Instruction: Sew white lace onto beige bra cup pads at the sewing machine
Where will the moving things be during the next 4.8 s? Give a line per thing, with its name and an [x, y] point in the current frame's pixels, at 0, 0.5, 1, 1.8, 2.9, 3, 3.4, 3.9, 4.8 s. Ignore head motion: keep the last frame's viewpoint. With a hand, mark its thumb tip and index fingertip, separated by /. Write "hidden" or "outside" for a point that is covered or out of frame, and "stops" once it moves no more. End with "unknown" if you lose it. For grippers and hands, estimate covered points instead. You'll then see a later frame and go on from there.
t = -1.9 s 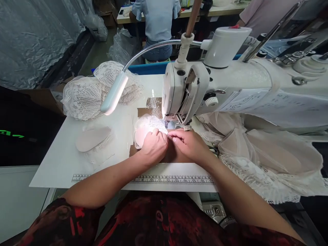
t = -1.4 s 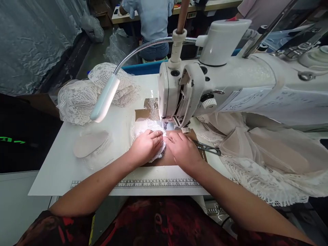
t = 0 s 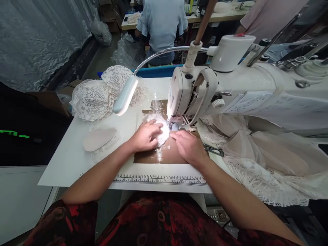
beige bra cup pad with white lace: [155, 131] [163, 155] [163, 154] [153, 144] [155, 143] stops
left hand: [155, 140]/[163, 136] [169, 151]/[173, 143] [169, 144]/[170, 133] [167, 144]/[163, 145] [163, 149]/[173, 148] [163, 149]/[173, 147] [162, 149]/[172, 146] [163, 150]/[173, 145] [158, 144]/[170, 135]
right hand: [179, 140]/[169, 135] [179, 141]/[170, 137] [181, 141]/[173, 137] [183, 140]/[175, 139] [186, 156]/[173, 150] [186, 156]/[173, 150] [185, 154]/[174, 151] [184, 153]/[174, 150] [183, 151]/[173, 148]

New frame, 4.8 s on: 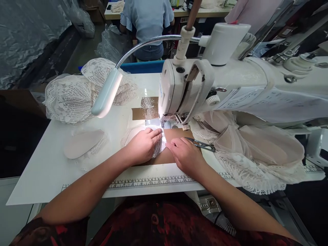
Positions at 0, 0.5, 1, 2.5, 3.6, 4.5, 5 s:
beige bra cup pad with white lace: [146, 142] [145, 127] [145, 126] [144, 131] [147, 143] stops
left hand: [150, 145]/[163, 134] [152, 132]/[161, 125] [154, 134]/[162, 130] [154, 133]/[154, 126] [157, 138]/[158, 133] [158, 142]/[158, 140] [158, 142]/[162, 134]
right hand: [176, 150]/[166, 147] [172, 139]/[164, 137] [171, 138]/[163, 133] [171, 136]/[163, 131] [170, 139]/[162, 136] stops

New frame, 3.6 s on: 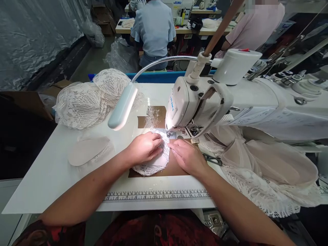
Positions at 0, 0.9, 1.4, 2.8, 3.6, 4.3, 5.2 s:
beige bra cup pad with white lace: [152, 153] [153, 154] [152, 154] [152, 137] stops
left hand: [163, 148]/[164, 143] [164, 152]/[163, 150] [163, 152]/[168, 144] [163, 143]/[167, 137] [162, 152]/[166, 146] stops
right hand: [176, 150]/[167, 146] [177, 151]/[169, 148] [176, 150]/[168, 147] [174, 146]/[165, 140] [176, 147]/[167, 142] [173, 151]/[163, 147] [174, 150]/[165, 147]

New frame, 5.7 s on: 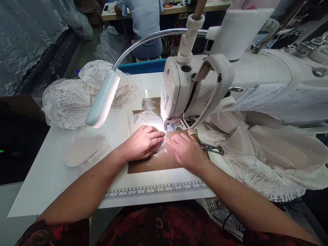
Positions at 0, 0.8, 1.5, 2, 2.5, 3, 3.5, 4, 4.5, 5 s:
beige bra cup pad with white lace: [149, 130] [150, 132] [150, 131] [149, 129] [149, 127] [148, 126] [147, 122] [139, 122] [132, 116] [132, 116]
beige bra cup pad with white lace: [85, 150] [85, 150] [85, 150] [85, 150] [85, 150] [85, 150] [85, 150] [85, 150] [78, 153] [127, 193]
left hand: [161, 146]/[166, 140] [160, 144]/[165, 140] [161, 147]/[165, 144] [163, 140]/[166, 135] [161, 139]/[165, 132] [162, 145]/[166, 140] [161, 138]/[165, 131] [152, 128]/[154, 122] [91, 130]/[84, 129] [125, 192]/[122, 185]
right hand: [174, 146]/[166, 141] [174, 145]/[165, 141] [174, 145]/[165, 141] [175, 145]/[166, 141] [176, 137]/[168, 132] [176, 141]/[166, 138] [172, 139]/[165, 134] [172, 139]/[165, 135] [172, 141]/[165, 136] [173, 142]/[165, 138]

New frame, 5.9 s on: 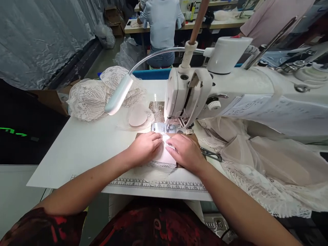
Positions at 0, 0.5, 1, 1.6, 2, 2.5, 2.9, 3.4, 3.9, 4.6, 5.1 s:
beige bra cup pad with white lace: [160, 153] [159, 153] [154, 151] [152, 149] [151, 147] [152, 143] [152, 142] [153, 140] [155, 136] [153, 132] [152, 132]
left hand: [161, 146]/[164, 143] [164, 142]/[167, 134] [160, 139]/[166, 133] [164, 148]/[167, 140] [162, 146]/[167, 139] [161, 141]/[168, 137] [160, 142]/[169, 138] [161, 139]/[168, 135] [161, 136]/[168, 131] [160, 144]/[167, 138] [160, 144]/[168, 136]
right hand: [169, 146]/[167, 144] [170, 144]/[168, 139] [170, 142]/[169, 135] [177, 140]/[170, 136] [176, 142]/[167, 138] [175, 139]/[168, 134] [174, 141]/[167, 136] [173, 139]/[167, 135] [173, 140]/[166, 137] [174, 139]/[168, 135] [174, 141]/[166, 134]

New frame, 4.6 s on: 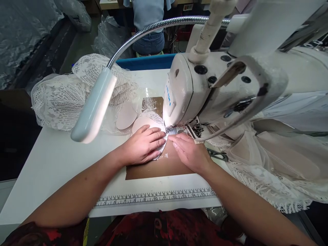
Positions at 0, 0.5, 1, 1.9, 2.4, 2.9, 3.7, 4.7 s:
beige bra cup pad with white lace: [150, 135] [149, 135] [150, 136] [149, 134] [149, 133] [147, 131] [148, 143] [148, 139]
left hand: [161, 151]/[167, 142] [161, 150]/[168, 139] [162, 148]/[167, 136] [161, 145]/[167, 138] [160, 142]/[167, 137] [160, 140]/[165, 130] [162, 155]/[163, 148] [164, 149]/[168, 142]
right hand: [176, 143]/[167, 137] [176, 145]/[165, 136] [176, 145]/[166, 137] [177, 154]/[166, 150] [179, 145]/[168, 139] [179, 145]/[167, 137] [178, 153]/[169, 148] [179, 156]/[170, 153]

